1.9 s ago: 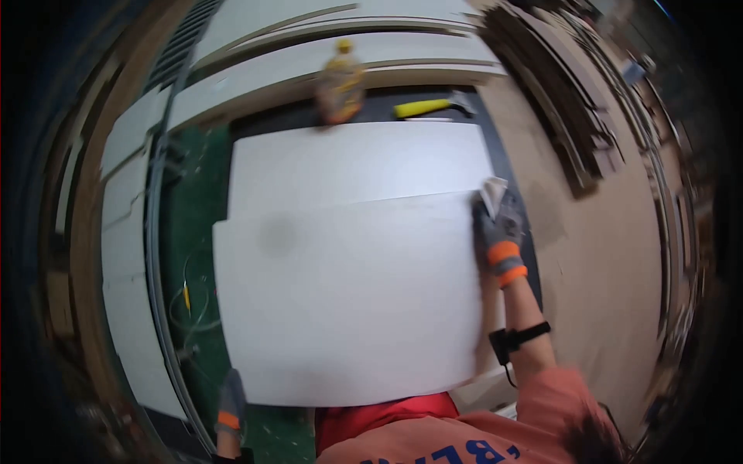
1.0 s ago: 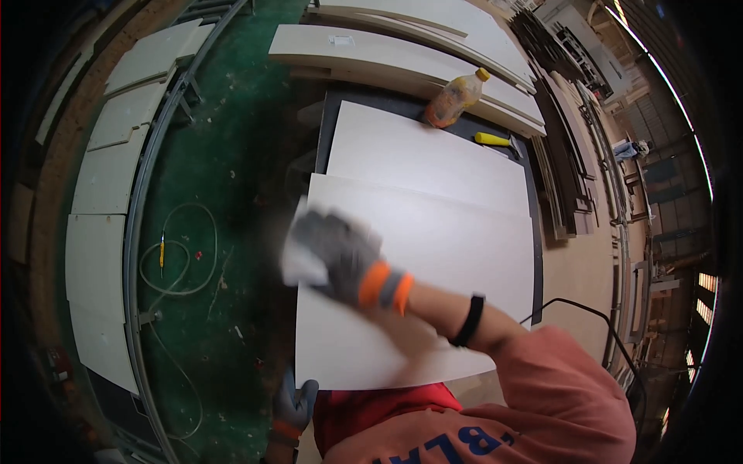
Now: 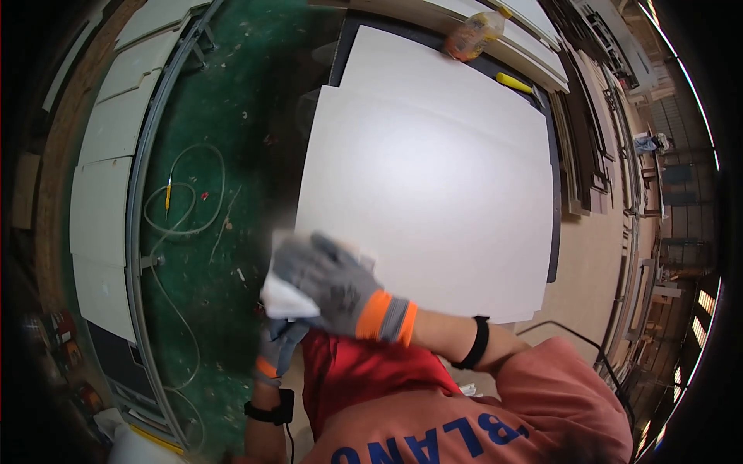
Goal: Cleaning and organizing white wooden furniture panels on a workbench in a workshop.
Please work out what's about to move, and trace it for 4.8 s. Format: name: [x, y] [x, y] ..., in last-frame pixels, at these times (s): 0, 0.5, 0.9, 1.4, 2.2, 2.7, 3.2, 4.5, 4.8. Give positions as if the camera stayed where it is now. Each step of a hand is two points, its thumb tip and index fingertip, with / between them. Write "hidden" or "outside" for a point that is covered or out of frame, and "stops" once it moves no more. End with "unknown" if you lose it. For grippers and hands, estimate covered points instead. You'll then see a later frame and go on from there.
white cleaning cloth: [293, 284] [286, 199] [298, 230] [314, 102] [292, 338] [397, 337] [452, 313] [332, 175] [353, 84]
large white wooden panel: [427, 211] [411, 203] [404, 194] [386, 209] [416, 213] [436, 230] [453, 243] [424, 221] [424, 214]
left hand: [299, 318]/[288, 294] [299, 319]/[294, 298] [296, 328]/[294, 304] [293, 325]/[290, 301] [292, 319]/[292, 300] [265, 318]/[265, 304] [283, 266]/[280, 238] [292, 274]/[298, 248] [293, 269]/[297, 243]
right hand: [305, 308]/[284, 259] [300, 235]/[282, 184] [314, 264]/[288, 214] [307, 107]/[308, 71] [301, 372]/[270, 337] [394, 363]/[394, 322] [442, 319]/[468, 294] [329, 193]/[357, 149] [338, 109]/[362, 79]

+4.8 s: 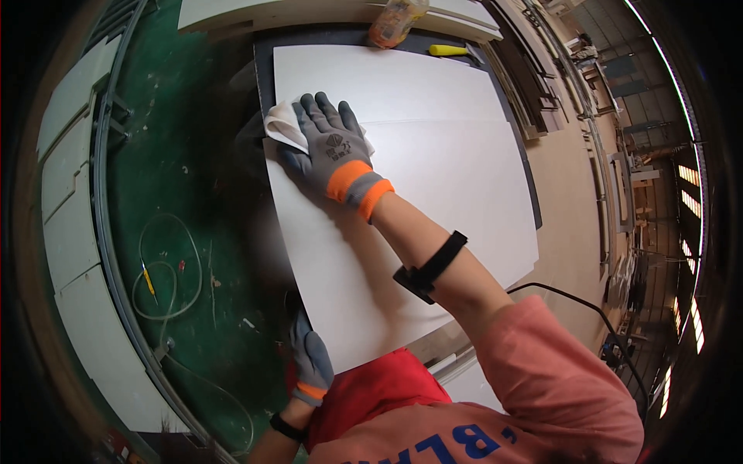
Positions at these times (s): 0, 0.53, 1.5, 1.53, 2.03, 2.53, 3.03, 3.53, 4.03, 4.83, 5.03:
white cleaning cloth: [287, 125] [293, 138] [315, 357] [313, 357] [253, 231] [322, 367] [295, 174] [501, 115] [531, 262] [503, 150] [495, 117]
large white wooden panel: [406, 226] [399, 224] [400, 214] [401, 213] [409, 221] [401, 216] [439, 210] [439, 200] [453, 226] [449, 223] [452, 203]
left hand: [314, 334]/[302, 303] [323, 352]/[306, 325] [360, 389]/[347, 367] [361, 389]/[349, 366] [361, 378]/[337, 347] [301, 352]/[303, 339] [259, 263]/[243, 243] [272, 218]/[235, 196] [278, 215]/[235, 188] [272, 204]/[234, 183] [253, 220]/[228, 195]
right hand: [283, 159]/[294, 115] [295, 172]/[295, 122] [327, 350]/[315, 340] [325, 349]/[316, 340] [275, 253]/[256, 197] [348, 381]/[308, 354] [298, 199]/[297, 146] [493, 125]/[504, 117] [521, 264]/[528, 262] [491, 159]/[506, 148] [478, 123]/[493, 112]

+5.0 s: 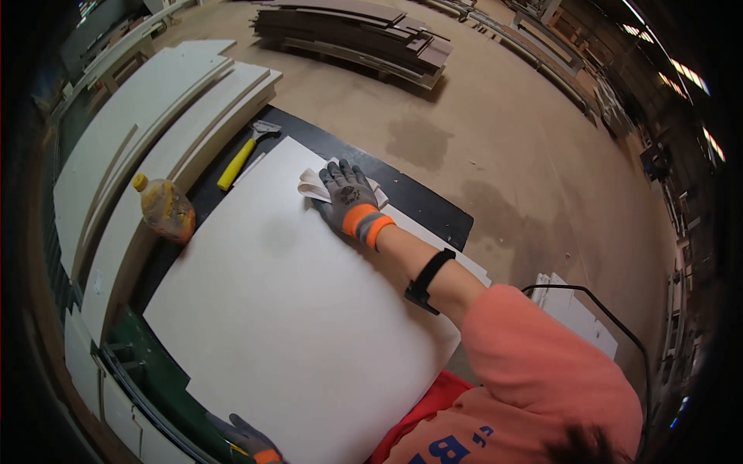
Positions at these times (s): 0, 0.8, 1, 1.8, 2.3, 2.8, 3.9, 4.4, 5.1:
white cleaning cloth: [317, 186] [352, 116] [289, 106] [127, 195] [135, 191] stops
large white wooden panel: [331, 331] [330, 318] [327, 323] [307, 278] stops
yellow-handled scraper: [243, 158] [243, 158] [243, 158] [243, 158] [237, 167] [236, 165] [215, 162] [210, 190] [211, 180]
white touch-up crayon stick: [250, 169] [250, 169] [250, 169] [250, 169] [250, 169] [250, 169] [246, 196] [216, 245] [238, 209]
left hand: [231, 421]/[206, 419] [223, 430]/[206, 422] [224, 431]/[207, 422] [200, 424]/[187, 418] [158, 221]/[162, 190] [209, 225]/[216, 204] [221, 206]/[229, 197] [217, 215]/[220, 206] [213, 209]/[220, 195]
right hand: [312, 204]/[321, 169] [346, 118]/[346, 138] [298, 70]/[276, 95] [162, 220]/[126, 167] [253, 160]/[250, 157] [258, 152]/[256, 153] [258, 181]/[252, 178] [237, 148]/[228, 139] [297, 113]/[296, 119]

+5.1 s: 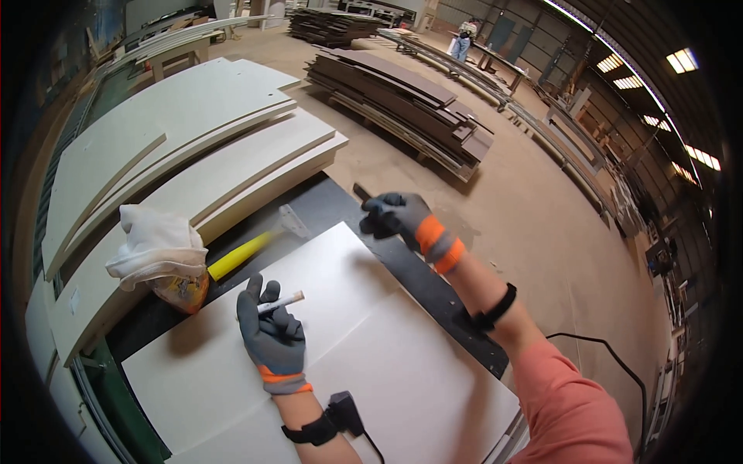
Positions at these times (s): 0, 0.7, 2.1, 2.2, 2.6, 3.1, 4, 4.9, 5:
large white wooden panel: [389, 400] [389, 400] [389, 400] [389, 400] [311, 446] [305, 453] [300, 463] outside outside
white touch-up crayon stick: [279, 303] hidden outside outside stops
small metal blade: [362, 193] outside outside outside stops
left hand: [248, 295]/[258, 276] outside outside outside outside outside outside outside outside
right hand: [372, 204]/[366, 208] outside outside outside outside outside outside outside outside

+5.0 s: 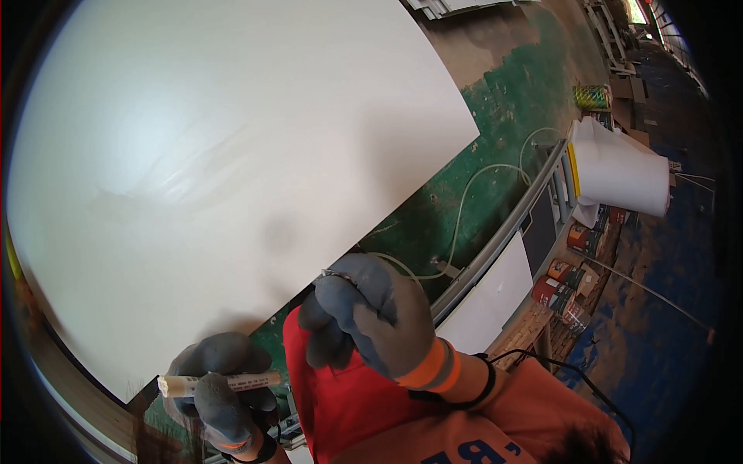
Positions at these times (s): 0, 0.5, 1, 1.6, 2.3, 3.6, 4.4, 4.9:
large white wooden panel: [261, 154] [265, 153] [261, 156] [262, 145] [245, 170] [245, 170] [245, 170] [261, 164]
white touch-up crayon stick: [218, 383] [219, 382] [219, 384] [218, 382] [296, 388] [301, 342] [255, 449] [180, 354]
small metal blade: [334, 274] [335, 276] [333, 275] [326, 279] [362, 285] hidden [324, 311] [330, 282]
left hand: [200, 367]/[225, 342] [201, 367]/[228, 344] [204, 369]/[230, 348] [204, 367]/[225, 340] [309, 390]/[318, 365] [311, 353]/[289, 313] [287, 429]/[284, 413] [131, 326]/[177, 300]
right hand: [340, 292]/[320, 270] [340, 301]/[317, 279] [339, 296]/[316, 281] [338, 300]/[314, 285] [363, 302]/[340, 279] [335, 353]/[318, 328] [335, 338]/[305, 307] [332, 295]/[317, 290]

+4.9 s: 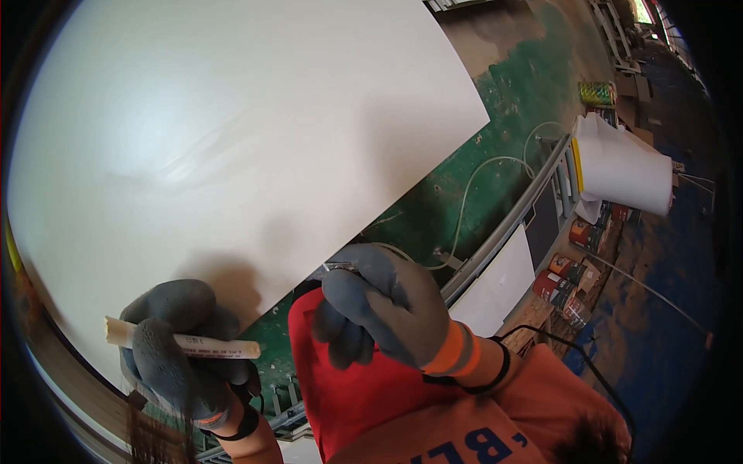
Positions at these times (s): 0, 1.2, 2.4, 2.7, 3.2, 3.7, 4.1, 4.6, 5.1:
small metal blade: [339, 266] [339, 267] [346, 263] [353, 259] [351, 254] [343, 266] [339, 263] [329, 272] [330, 270]
left hand: [131, 313]/[179, 285] [139, 314]/[185, 290] [145, 318]/[188, 291] [144, 319]/[182, 287] [146, 321]/[182, 291] [145, 316]/[189, 291] [143, 315]/[187, 290] [152, 320]/[195, 285] [148, 319]/[187, 282]
right hand: [342, 278]/[325, 275] [362, 291]/[326, 274] [358, 290]/[328, 265] [354, 286]/[330, 259] [346, 263]/[329, 268] [352, 281]/[328, 267] [338, 273]/[326, 273] [334, 288]/[319, 280] [343, 293]/[315, 272]

